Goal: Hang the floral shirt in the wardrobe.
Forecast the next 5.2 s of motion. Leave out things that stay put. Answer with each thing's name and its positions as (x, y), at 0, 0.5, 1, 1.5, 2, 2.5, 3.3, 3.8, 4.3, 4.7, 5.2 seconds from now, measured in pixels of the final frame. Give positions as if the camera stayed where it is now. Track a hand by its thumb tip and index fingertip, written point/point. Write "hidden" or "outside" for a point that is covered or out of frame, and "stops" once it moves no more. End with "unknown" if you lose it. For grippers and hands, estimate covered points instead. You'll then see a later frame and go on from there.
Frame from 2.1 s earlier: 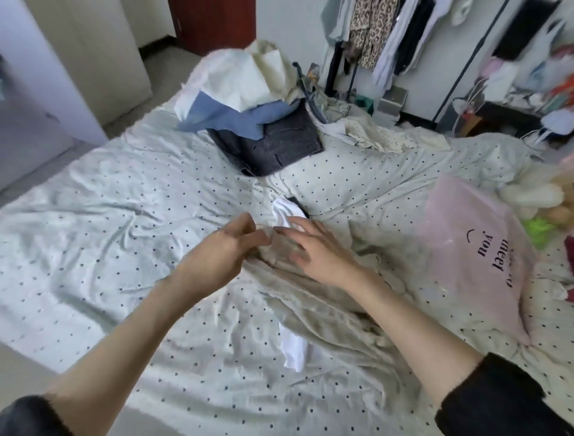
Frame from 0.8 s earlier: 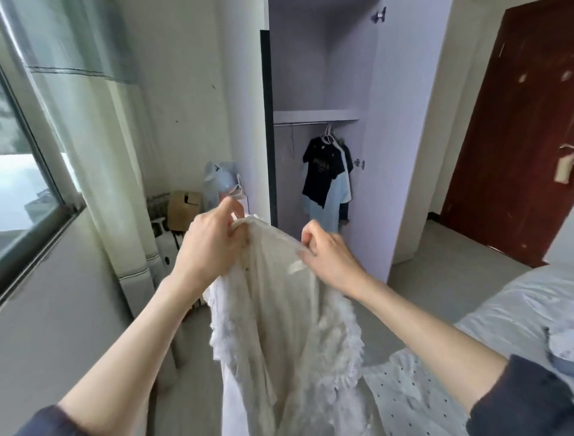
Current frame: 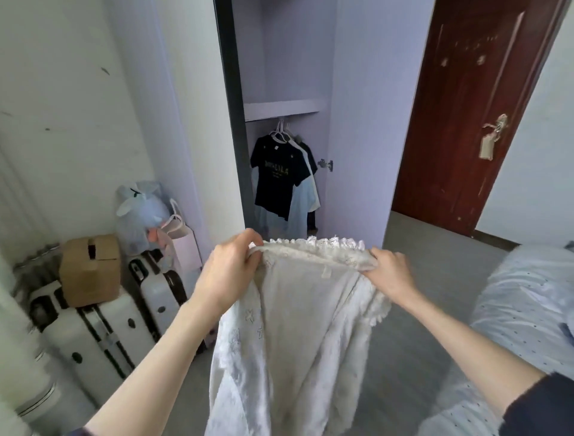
cream floral shirt: (296, 337) (335, 273) (356, 223) (328, 192) (292, 189) (263, 182) (260, 186) (268, 193) (266, 196) (258, 195) (269, 191)
blue hanger: hidden hidden (244, 149) (244, 149) (244, 149) (244, 149) (258, 152) (280, 180) stops
left hand: (254, 248)/(258, 243) (312, 209)/(322, 204) (348, 172)/(355, 169) (298, 154)/(299, 151) (261, 158)/(261, 158) (243, 158)/(245, 157) (239, 164)/(241, 165) (244, 173)/(246, 172) (245, 178)/(248, 177) (237, 177)/(242, 174) (260, 171)/(260, 171)
right hand: (357, 266)/(370, 270) (375, 236)/(375, 228) (368, 199)/(370, 199) (343, 175)/(346, 175) (303, 171)/(304, 171) (257, 163)/(255, 164) (259, 157)/(258, 156) (278, 167)/(277, 174) (274, 174)/(283, 177) (274, 176)/(280, 178) (265, 168)/(275, 172)

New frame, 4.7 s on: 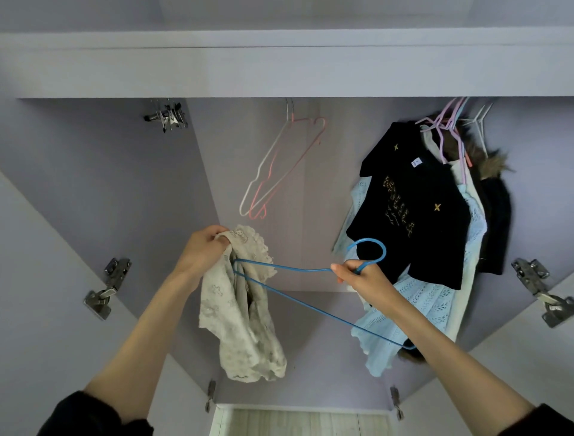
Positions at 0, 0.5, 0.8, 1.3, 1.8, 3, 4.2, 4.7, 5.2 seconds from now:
cream floral shirt: (240, 310) (261, 325) (264, 323) (263, 316) (261, 305) (287, 307) (312, 294) (316, 301) (340, 322)
blue hanger: (330, 289) (313, 296) (305, 290) (301, 281) (270, 252) (287, 240) (325, 223) (323, 222) (369, 250)
left hand: (225, 238)/(235, 236) (279, 250)/(283, 248) (274, 243)/(277, 241) (267, 236)/(272, 238) (223, 227)/(225, 229) (242, 222)/(249, 224) (261, 217)/(272, 213) (259, 216)/(270, 213) (286, 233)/(299, 218)
right hand: (331, 264)/(341, 283) (304, 245)/(319, 273) (304, 245)/(297, 257) (291, 265)/(296, 265) (353, 245)/(347, 227) (339, 252)/(338, 258) (369, 218)/(368, 219) (364, 216)/(358, 209) (386, 244)/(379, 245)

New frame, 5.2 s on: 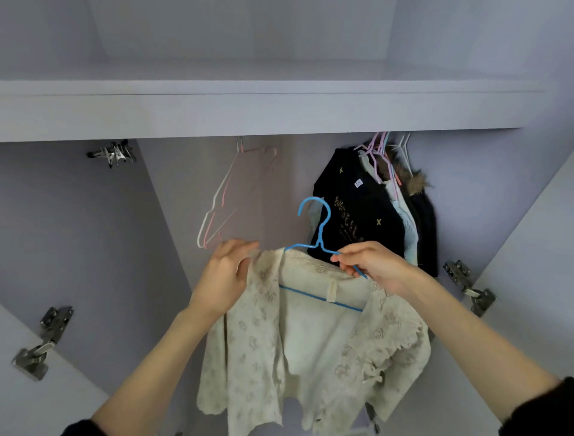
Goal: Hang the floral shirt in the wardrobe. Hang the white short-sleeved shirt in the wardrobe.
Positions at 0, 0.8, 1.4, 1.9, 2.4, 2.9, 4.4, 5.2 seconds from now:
cream floral shirt: (305, 342) (326, 264) (341, 240) (331, 255) stops
blue hanger: (320, 268) (345, 179) (366, 172) (371, 176) hidden hidden hidden hidden
left hand: (242, 260)/(255, 244) (244, 182)/(278, 123) (245, 184)/(279, 122) (228, 233)/(237, 190) outside unknown
right hand: (336, 260)/(330, 262) (350, 176)/(342, 173) (368, 161)/(364, 160) (332, 220)/(336, 206) outside unknown

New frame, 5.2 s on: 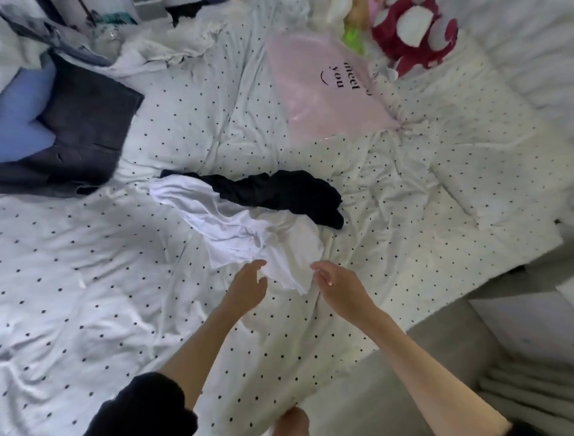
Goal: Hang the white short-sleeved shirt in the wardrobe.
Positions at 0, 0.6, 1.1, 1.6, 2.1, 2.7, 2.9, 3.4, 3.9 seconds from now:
white short-sleeved shirt with bear print: (251, 234) (245, 233) (258, 230) (270, 247) (269, 253) (280, 239) (292, 259) (345, 284) outside
left hand: (264, 277)/(264, 260) (280, 267)/(280, 267) (250, 257)/(261, 240) (321, 299)/(326, 299) (212, 290)/(203, 276) (240, 236)/(242, 241) (242, 206)/(239, 214) (302, 299)/(285, 265) unknown
right hand: (317, 271)/(309, 263) (294, 251)/(296, 258) (348, 229)/(344, 233) (349, 239)/(346, 232) (266, 277)/(265, 264) (237, 256)/(247, 246) (266, 218)/(261, 221) (437, 258)/(393, 278) unknown

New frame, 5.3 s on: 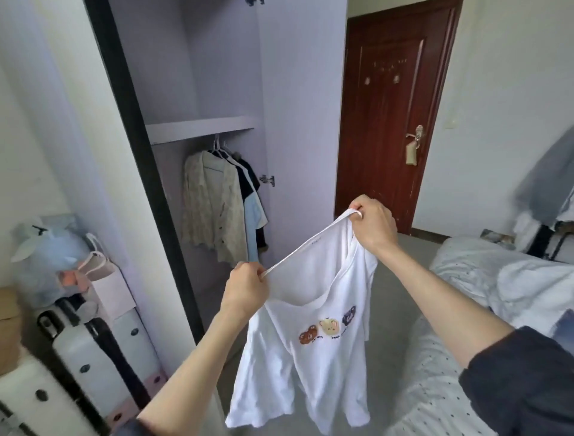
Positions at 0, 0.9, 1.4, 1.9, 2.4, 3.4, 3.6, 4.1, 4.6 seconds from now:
white short-sleeved shirt with bear print: (309, 333) (287, 239) (238, 224) (182, 220) (181, 216) (234, 223) (239, 230) (230, 231) (230, 212)
pink hanger: hidden (163, 185) (163, 185) (163, 185) (168, 183) (249, 197) (243, 205) (249, 205) (238, 207)
left hand: (254, 276)/(263, 283) (239, 200)/(239, 200) (199, 200)/(200, 200) (167, 194)/(167, 191) (153, 196)/(154, 192) (205, 199)/(208, 199) (203, 210)/(204, 210) (200, 207)/(200, 206) (209, 184)/(210, 186)
right hand: (357, 212)/(349, 210) (314, 202)/(309, 204) (248, 203)/(245, 207) (179, 178)/(177, 181) (167, 177)/(164, 173) (248, 180)/(250, 186) (248, 184)/(257, 186) (250, 186)/(261, 182) (235, 184)/(246, 186)

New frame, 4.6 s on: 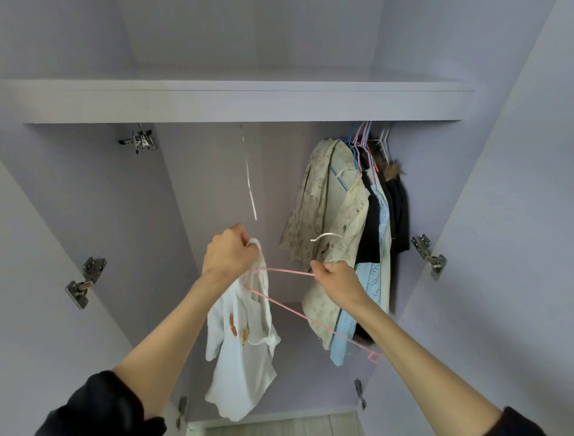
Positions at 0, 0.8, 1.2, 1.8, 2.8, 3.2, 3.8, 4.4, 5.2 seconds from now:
white short-sleeved shirt with bear print: (242, 337) (281, 279) (282, 279) (282, 289) (260, 306) (261, 302) (265, 294) (273, 311) (305, 301)
pink hanger: (309, 297) (341, 267) (336, 272) (322, 255) (301, 227) (306, 203) (249, 215) (278, 227) (339, 228)
left hand: (246, 240)/(243, 247) (244, 180)/(256, 201) (247, 170)/(245, 191) (248, 186)/(250, 183) (261, 194)/(267, 193) (254, 176)/(263, 178) (202, 206)/(209, 208) (229, 212)/(236, 215) (212, 243)/(212, 234)
right hand: (312, 260)/(328, 283) (368, 219)/(388, 247) (362, 243)/(381, 269) (345, 213)/(348, 240) (325, 231)/(326, 206) (299, 296)/(309, 308) (371, 253)/(378, 251) (333, 238)/(325, 220) (332, 188)/(325, 206)

